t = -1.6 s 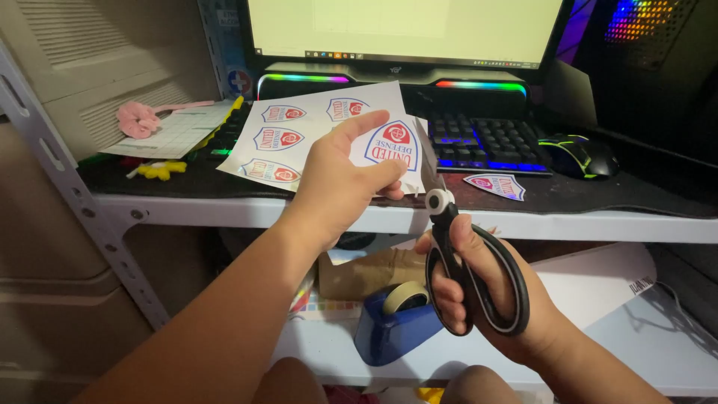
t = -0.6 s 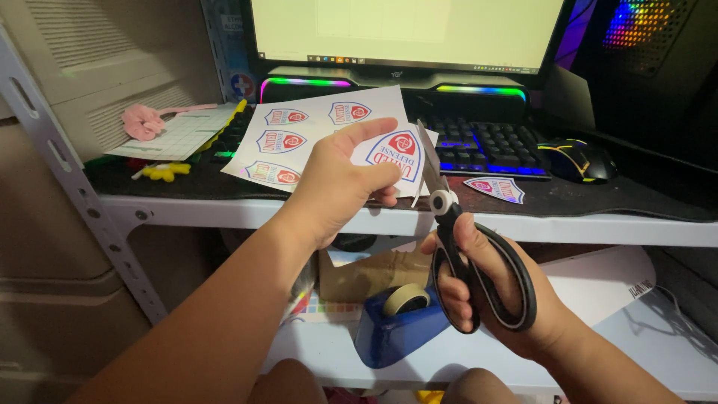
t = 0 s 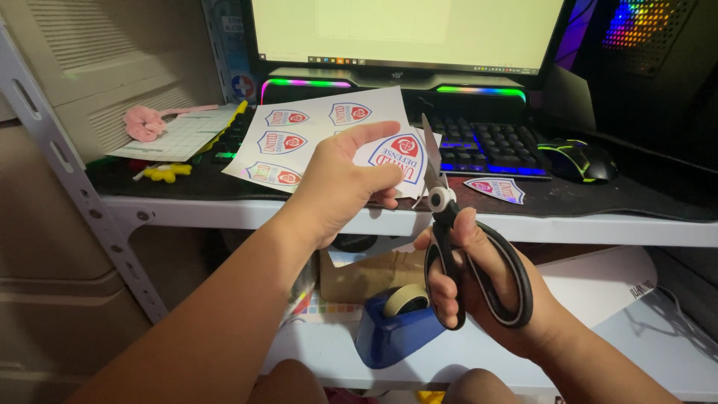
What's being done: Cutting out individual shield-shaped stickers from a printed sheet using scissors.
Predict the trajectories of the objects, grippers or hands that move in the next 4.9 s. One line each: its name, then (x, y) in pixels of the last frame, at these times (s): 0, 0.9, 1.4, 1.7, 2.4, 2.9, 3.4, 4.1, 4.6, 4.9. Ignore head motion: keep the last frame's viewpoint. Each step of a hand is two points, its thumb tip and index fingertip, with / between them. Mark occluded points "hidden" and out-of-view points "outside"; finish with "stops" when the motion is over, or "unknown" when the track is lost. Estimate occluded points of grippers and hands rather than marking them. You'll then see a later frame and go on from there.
single shield sticker: (397, 158) (399, 159) (398, 159) (399, 159) (397, 154) (378, 138) (390, 148) stops
left hand: (397, 175)/(401, 127) (400, 176)/(404, 129) (398, 176)/(402, 126) (395, 174)/(400, 125) (386, 163)/(385, 121) (393, 152)/(365, 108) (402, 153)/(396, 130) (401, 160)/(398, 130) stops
right hand: (470, 211)/(416, 249) (470, 204)/(417, 247) (471, 204)/(420, 249) (472, 209)/(422, 251) (472, 211)/(426, 255) (450, 218)/(416, 262) (464, 203)/(411, 251) (471, 204)/(409, 248) stops

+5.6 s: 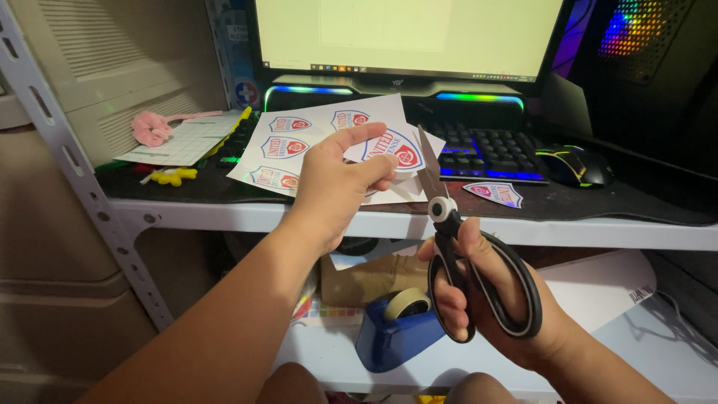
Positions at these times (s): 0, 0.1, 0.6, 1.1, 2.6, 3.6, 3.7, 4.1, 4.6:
single shield sticker: (393, 151) (393, 151) (393, 151) (392, 152) (400, 165) (400, 172) (398, 172) (397, 174) (385, 160)
left hand: (394, 161)/(387, 130) (394, 161)/(387, 130) (391, 159)/(383, 125) (384, 162)/(381, 126) (387, 171)/(394, 133) (402, 173)/(395, 132) (403, 175)/(398, 133) (402, 175)/(395, 133) (382, 146)/(395, 144)
right hand: (471, 218)/(416, 260) (470, 220)/(418, 262) (467, 223)/(418, 266) (467, 233)/(422, 272) (469, 217)/(418, 260) (460, 216)/(418, 257) (459, 213)/(415, 258) (457, 217)/(419, 261) (457, 220)/(416, 268)

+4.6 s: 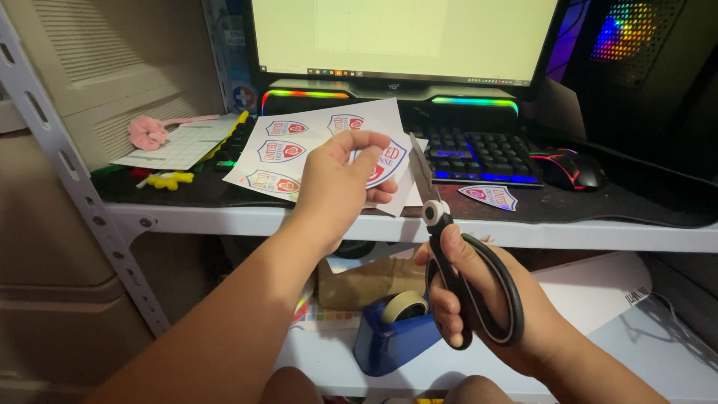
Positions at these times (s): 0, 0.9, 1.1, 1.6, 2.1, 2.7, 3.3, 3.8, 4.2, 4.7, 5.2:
single shield sticker: (379, 163) (385, 167) (386, 168) (384, 171) (384, 172) (384, 172) (385, 174) (386, 175) (388, 175) (380, 164) (387, 173)
left hand: (376, 149)/(389, 147) (394, 177)/(398, 151) (395, 177)/(401, 153) (397, 172)/(402, 156) (397, 167)/(400, 159) (398, 167)/(400, 160) (400, 169)/(402, 162) (403, 170)/(405, 161) (404, 171)/(404, 158) (390, 157)/(380, 143) (399, 170)/(397, 152)
right hand: (450, 222)/(411, 270) (469, 220)/(415, 263) (468, 221)/(418, 265) (467, 225)/(419, 269) (468, 226)/(422, 271) (463, 220)/(413, 265) (462, 218)/(406, 264) (456, 211)/(405, 259) (449, 211)/(403, 257) (456, 216)/(408, 261) (470, 218)/(417, 262)

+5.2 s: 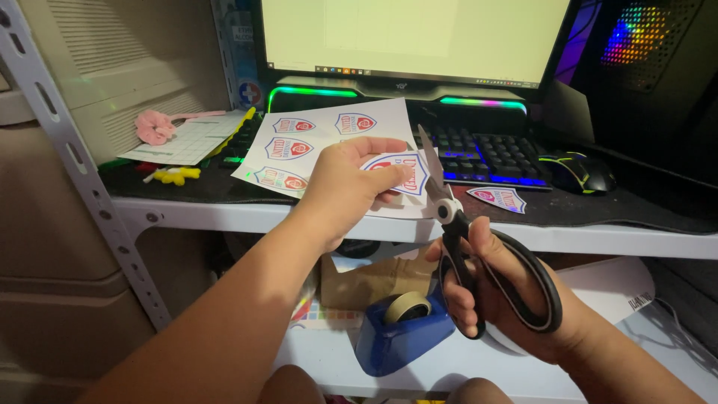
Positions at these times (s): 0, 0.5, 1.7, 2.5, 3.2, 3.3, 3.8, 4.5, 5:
black-handled scissors: (453, 227) (455, 228) (453, 226) (441, 219) (435, 217) (436, 216) (510, 222) (598, 208) (527, 171)
single shield sticker: (397, 173) (397, 176) (396, 174) (394, 179) (391, 176) (391, 171) (464, 129) (505, 197) (505, 197)
left hand: (410, 170)/(407, 152) (410, 172)/(409, 154) (410, 172)/(409, 152) (411, 175)/(412, 155) (409, 171)/(406, 153) (403, 167)/(405, 148) (452, 148)/(450, 101) (462, 111)/(448, 88) (367, 133)/(342, 102)
right hand: (482, 221)/(425, 264) (482, 220)/(427, 266) (473, 220)/(430, 267) (462, 209)/(420, 255) (449, 206)/(415, 253) (453, 203)/(413, 254) (534, 222)/(458, 238) (606, 200)/(544, 218) (518, 165)/(476, 199)

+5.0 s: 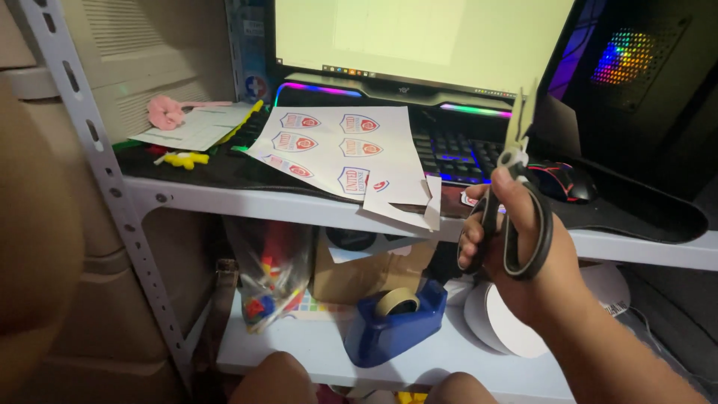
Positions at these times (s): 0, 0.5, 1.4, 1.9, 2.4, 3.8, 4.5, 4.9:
black-handled scissors: (512, 175) (477, 124) (464, 124) (469, 184) (400, 214) (409, 208) (415, 187) (405, 152)
printed sheet of shield stickers: (334, 149) (334, 149) (353, 158) (334, 72) (382, 67) (382, 116) (386, 135) (370, 158)
left hand: (368, 133)/(346, 103) (360, 137)/(326, 92) (288, 173)/(253, 120) (281, 131)/(277, 92) (338, 145)/(323, 85) (356, 131)/(334, 55) (356, 147)/(341, 74) (362, 169)/(346, 97)
right hand: (503, 169)/(465, 200) (447, 136)/(462, 155) (435, 142)/(438, 148) (465, 212)/(443, 275) (423, 226)/(369, 239) (417, 223)/(367, 295) (420, 196)/(398, 288) (414, 161)/(342, 180)

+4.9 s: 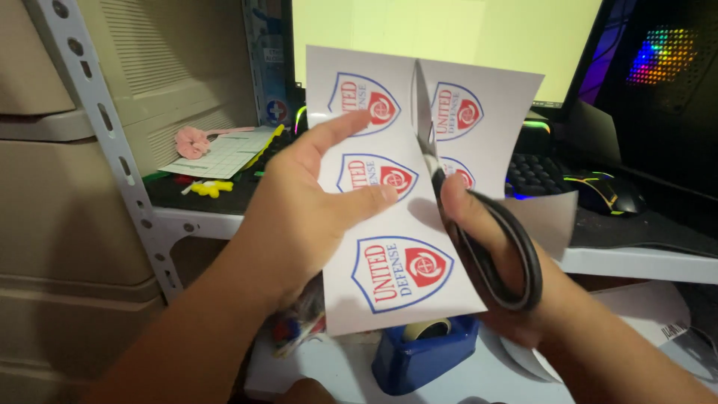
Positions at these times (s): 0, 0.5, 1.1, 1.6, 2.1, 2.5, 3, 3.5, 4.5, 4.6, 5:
black-handled scissors: (438, 174) (384, 152) (255, 141) (447, 236) (515, 267) (513, 273) (507, 272) (498, 274) (531, 269) (528, 263) (498, 208)
printed sheet of shield stickers: (404, 185) (334, 178) (209, 169) (305, 198) (389, 218) (384, 219) (387, 227) (390, 252) (393, 247) (388, 244) (387, 237)
strip of three shield stickers: hidden (434, 156) (319, 128) (235, 141) stops
left hand: (394, 193)/(373, 120) (347, 186)/(326, 120) (222, 167)/(185, 123) (311, 179)/(317, 150) (416, 211)/(461, 141) (414, 210)/(457, 144) (417, 219)/(463, 152) (420, 234)/(462, 168) (399, 222)/(367, 143) (398, 217)/(367, 138) (416, 189)/(386, 134)
right hand: (449, 185)/(371, 203) (381, 162)/(348, 194) (237, 134)/(280, 182) (486, 244)/(411, 269) (583, 297)/(470, 303) (571, 302)/(482, 322) (549, 307)/(479, 320) (536, 317)/(475, 325) (551, 294)/(503, 304) (548, 291)/(498, 301) (479, 244)/(457, 222)

